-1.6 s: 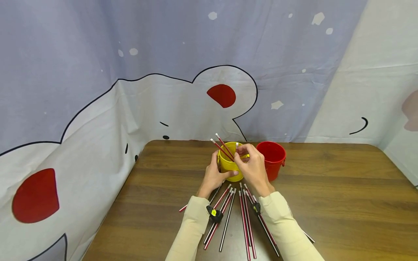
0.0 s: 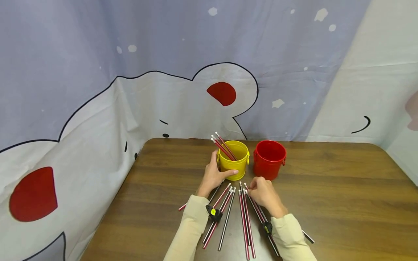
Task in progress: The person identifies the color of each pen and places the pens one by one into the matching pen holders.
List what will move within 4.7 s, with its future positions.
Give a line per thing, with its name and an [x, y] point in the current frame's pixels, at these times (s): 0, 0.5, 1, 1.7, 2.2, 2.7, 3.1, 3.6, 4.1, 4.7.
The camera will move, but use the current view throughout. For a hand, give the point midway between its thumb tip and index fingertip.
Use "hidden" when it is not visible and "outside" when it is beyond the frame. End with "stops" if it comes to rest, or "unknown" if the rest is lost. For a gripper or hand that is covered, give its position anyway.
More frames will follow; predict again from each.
red pencil with white eraser: [260, 212] [260, 212] [260, 212] [259, 207] [256, 197] [254, 187] [251, 180] [252, 177] [251, 177] [253, 162]
right hand: [249, 190] [250, 194] [249, 196] [248, 190] [251, 181] [250, 171] [250, 166] [250, 164] [251, 164] [253, 150]

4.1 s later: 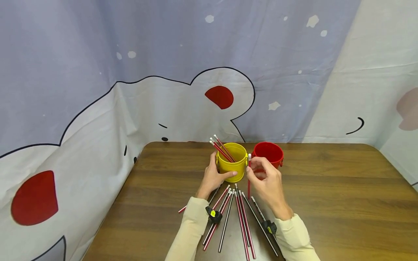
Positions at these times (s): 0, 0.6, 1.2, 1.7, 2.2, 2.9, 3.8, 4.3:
red pencil with white eraser: [249, 177] [250, 162] [245, 144] [239, 137] [239, 138] [237, 149] [235, 153] [229, 154]
right hand: [248, 165] [250, 151] [245, 131] [239, 125] [238, 127] [235, 145] [233, 155] [240, 162]

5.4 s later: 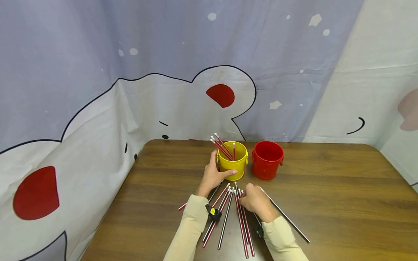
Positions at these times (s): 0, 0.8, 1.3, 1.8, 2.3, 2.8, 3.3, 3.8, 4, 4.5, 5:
red pencil with white eraser: [246, 223] [245, 224] [244, 218] [242, 206] [243, 197] [241, 189] [241, 185] [240, 183] [241, 183] [240, 176] [240, 159]
right hand: [244, 200] [241, 202] [238, 198] [241, 189] [242, 181] [241, 174] [239, 173] [238, 172] [238, 173] [239, 165] [238, 148]

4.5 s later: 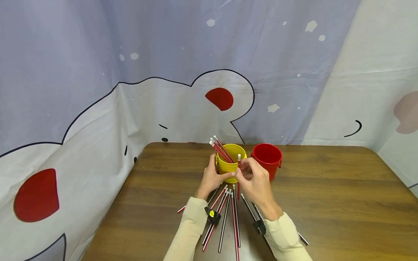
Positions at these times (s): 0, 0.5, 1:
red pencil with white eraser: [238, 178] [238, 161] [237, 142]
right hand: [237, 167] [237, 150] [237, 130]

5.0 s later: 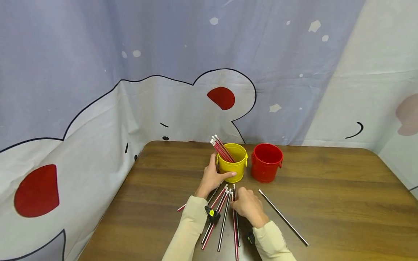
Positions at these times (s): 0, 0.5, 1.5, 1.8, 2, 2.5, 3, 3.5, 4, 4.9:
red pencil with white eraser: [234, 226] [234, 226] [234, 227] [234, 226] [232, 223] [232, 215] [233, 200] [233, 195] [234, 185] [235, 183]
right hand: [233, 203] [233, 205] [234, 206] [233, 203] [233, 200] [232, 195] [231, 184] [231, 178] [233, 174] [233, 173]

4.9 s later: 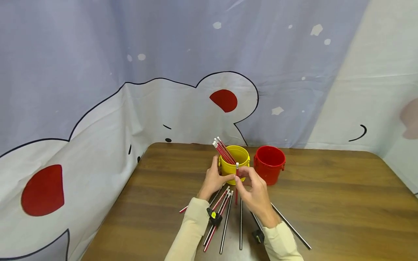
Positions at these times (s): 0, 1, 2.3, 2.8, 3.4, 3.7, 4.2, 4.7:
red pencil with white eraser: [237, 185] [240, 148] [238, 149] [237, 153] [236, 155] [236, 155] [229, 154] [229, 154]
right hand: [235, 174] [241, 138] [237, 146] [236, 153] [235, 157] [236, 159] [239, 168] [227, 192]

